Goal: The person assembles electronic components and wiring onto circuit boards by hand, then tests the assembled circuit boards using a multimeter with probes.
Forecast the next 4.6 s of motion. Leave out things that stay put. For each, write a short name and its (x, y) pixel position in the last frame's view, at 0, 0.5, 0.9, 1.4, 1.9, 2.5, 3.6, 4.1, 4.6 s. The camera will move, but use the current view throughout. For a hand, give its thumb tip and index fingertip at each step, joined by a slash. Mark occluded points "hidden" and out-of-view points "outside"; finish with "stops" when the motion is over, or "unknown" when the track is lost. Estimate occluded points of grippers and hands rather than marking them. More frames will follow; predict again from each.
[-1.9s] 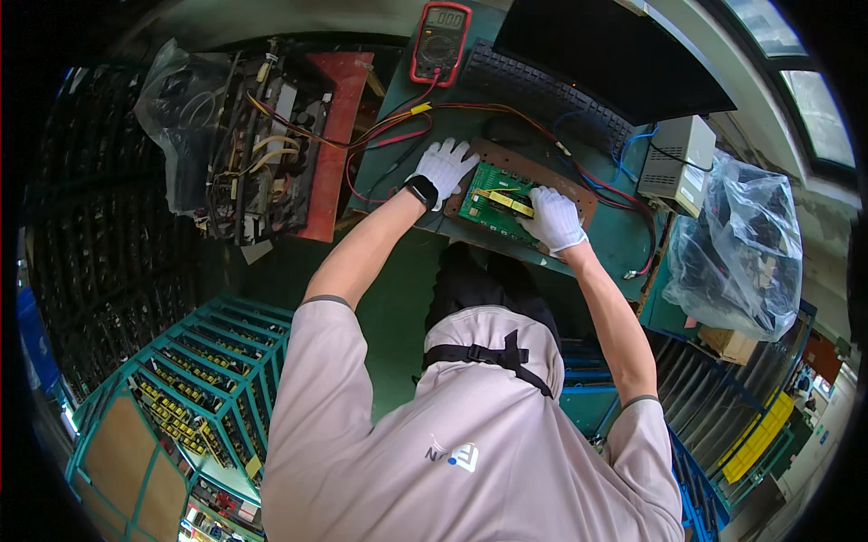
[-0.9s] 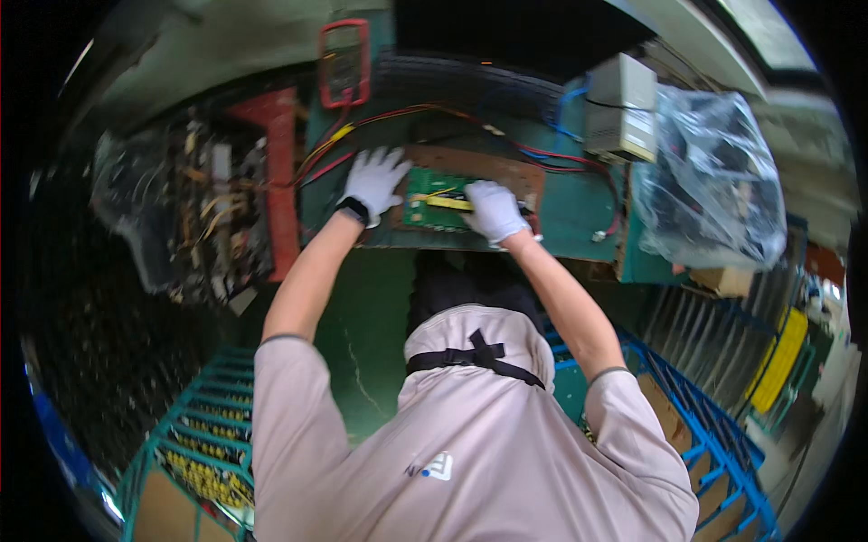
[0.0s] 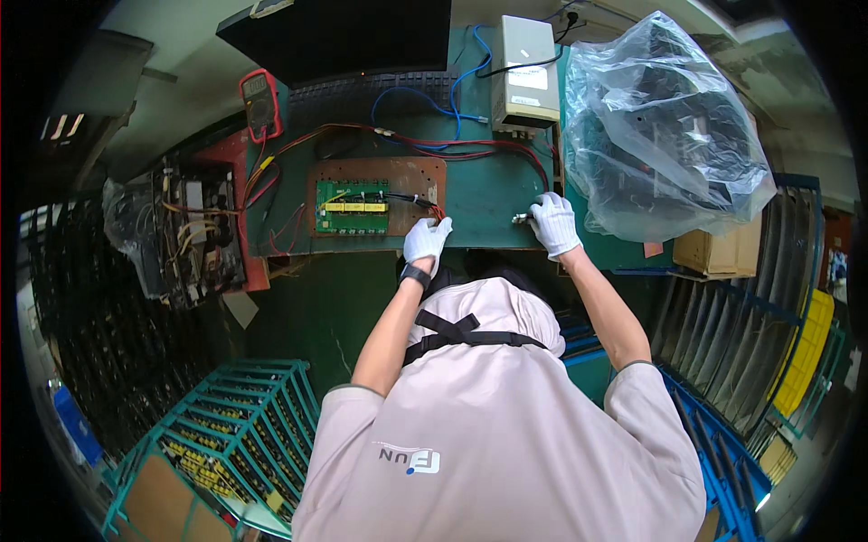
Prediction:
left hand: (450, 219)/(432, 223) (438, 212)/(452, 209) (431, 215)/(444, 202) (430, 214)/(444, 202) (432, 213)/(447, 204) stops
right hand: (535, 219)/(537, 209) (479, 239)/(489, 252) (451, 235)/(456, 245) (449, 233)/(454, 245) (451, 230)/(456, 244) stops

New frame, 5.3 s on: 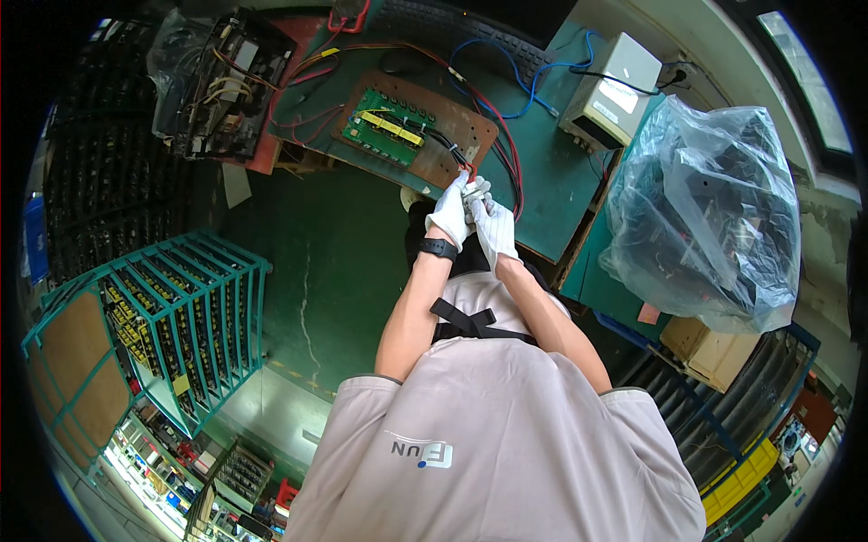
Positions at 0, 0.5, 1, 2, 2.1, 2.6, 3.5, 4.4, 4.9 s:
left hand: (464, 174)/(480, 180) (466, 179)/(477, 183) (429, 175)/(461, 187) (186, 130)/(175, 126) (185, 131)/(174, 128) (190, 139)/(174, 131) stops
right hand: (473, 200)/(470, 210) (470, 199)/(472, 212) (480, 201)/(482, 203) (431, 289)/(430, 301) (427, 285)/(427, 297) (403, 275)/(403, 287) (414, 283)/(415, 306) (413, 279)/(411, 305) (427, 295)/(420, 320)

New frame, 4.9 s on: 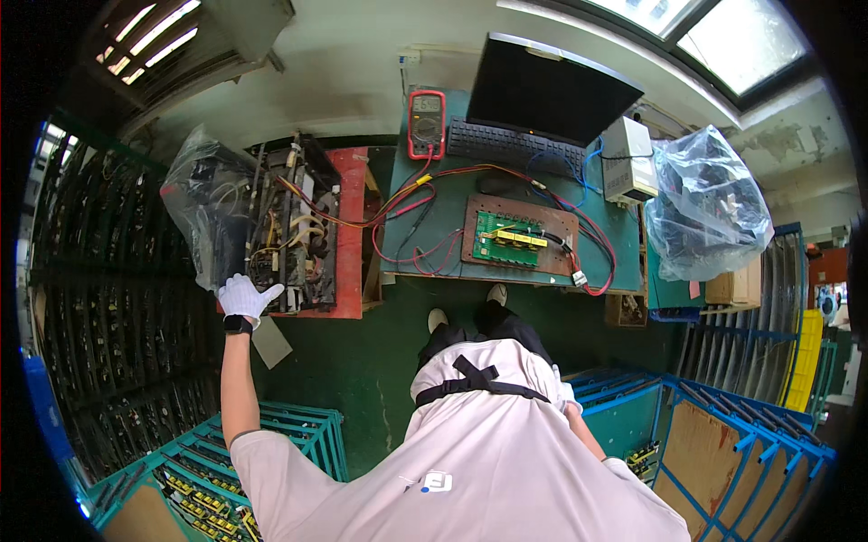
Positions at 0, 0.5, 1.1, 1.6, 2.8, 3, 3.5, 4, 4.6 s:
green circuit board with yellow strip and wires: (509, 240) (509, 240) (509, 240) (509, 240) (509, 240) (495, 233) (512, 217) (367, 472) outside
red and black test cable with white connector: (538, 186) (538, 186) (529, 183) (524, 179) (519, 175) (519, 175) (519, 175) hidden hidden
left hand: (281, 287)/(245, 288) (390, 277)/(385, 268) (561, 264)/(570, 266) (563, 257)/(571, 256) (517, 313)/(534, 306) (477, 377)/(491, 357) (456, 450)/(463, 426) (364, 490)/(363, 466) outside
right hand: (561, 361)/(555, 386) (581, 300)/(592, 294) (578, 277)/(579, 289) (560, 267)/(554, 270) (545, 245)/(553, 214) (508, 246)/(511, 222) (518, 225)/(522, 202) (370, 455)/(349, 472) outside

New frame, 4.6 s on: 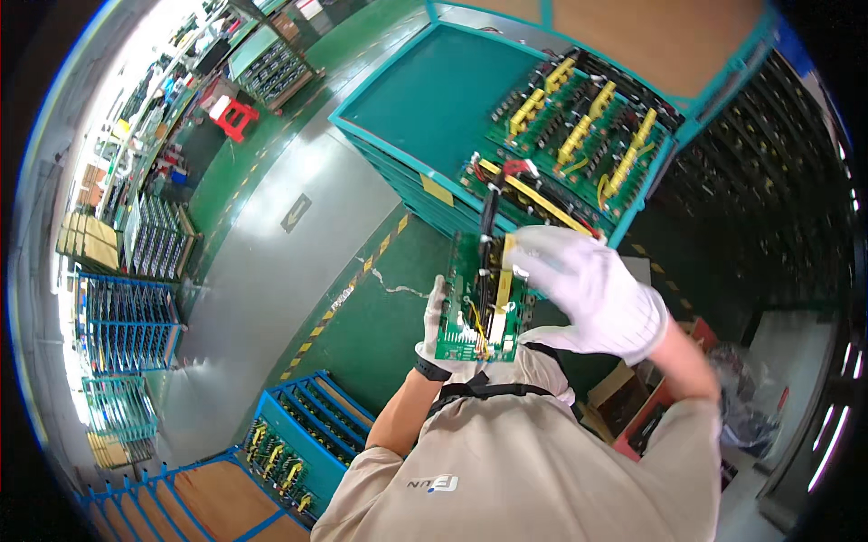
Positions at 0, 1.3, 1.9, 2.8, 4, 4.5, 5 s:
green circuit board with yellow strip and wires: (486, 298) (493, 82) (511, 69) (523, 65) (523, 65) (523, 65) hidden
left hand: (437, 279)/(484, 265) (451, 93)/(455, 76) (450, 93)/(456, 76) (449, 94)/(452, 77) (488, 76)/(491, 63) (468, 193)/(474, 233) (437, 414)/(407, 439)
right hand: (531, 324)/(525, 259) (499, 86)/(515, 69) (515, 77)/(526, 58) (480, 59)/(505, 44) (432, 112)/(473, 104) (360, 150)/(363, 126) (364, 304)/(399, 309)

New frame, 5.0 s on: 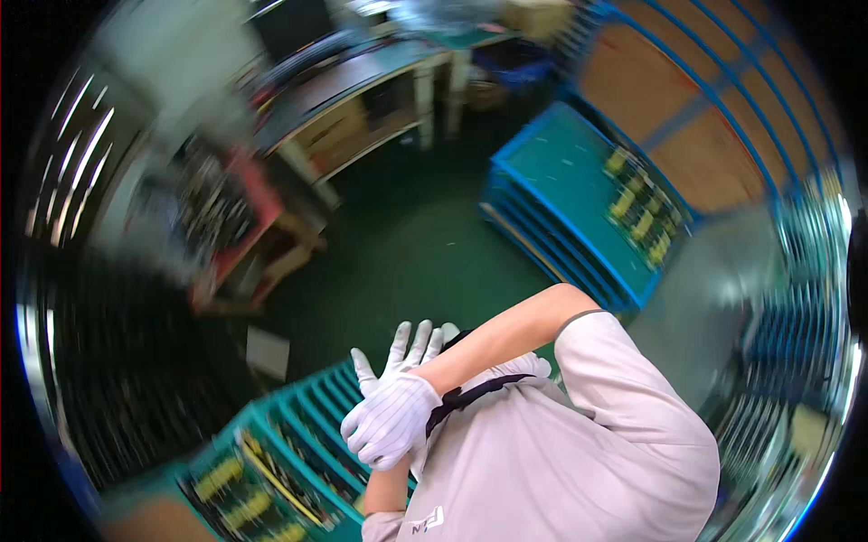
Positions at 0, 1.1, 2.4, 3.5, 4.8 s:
green circuit board with yellow strip and wires: (618, 164) (618, 164) (568, 160) (432, 95) (330, 97)
left hand: (367, 354)/(407, 322) (463, 179)/(455, 195) (463, 264)/(473, 282) (359, 178)/(362, 194) (309, 116)/(304, 103)
right hand: (421, 475)/(395, 457) (591, 203)/(601, 206) (578, 156)/(572, 152) (448, 92)/(444, 86) (342, 89)/(339, 86)

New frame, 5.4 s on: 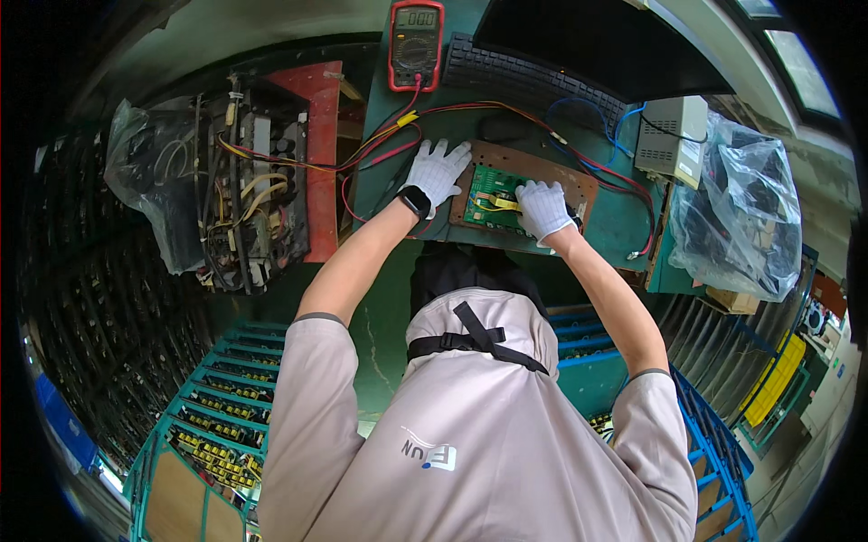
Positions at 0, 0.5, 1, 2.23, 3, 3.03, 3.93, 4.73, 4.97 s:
red and black test cable with white connector: (559, 138) (559, 138) (542, 130) (590, 160) (586, 160) (585, 159) (584, 156) (578, 159) (571, 159)
left hand: (456, 188)/(469, 153) (445, 191)/(460, 155) (543, 254)/(524, 243) (573, 236)/(587, 227) (574, 238)/(589, 231) (574, 238)/(590, 232) (577, 234)/(587, 232) (556, 230)/(567, 234) (433, 258)/(454, 245)
right hand: (524, 211)/(527, 198) (520, 213)/(520, 194) (636, 253)/(638, 246) (595, 259)/(589, 261) (592, 255)/(588, 257) (592, 254)/(588, 257) (589, 256)/(583, 258) (595, 251)/(591, 255) (607, 242)/(603, 238)

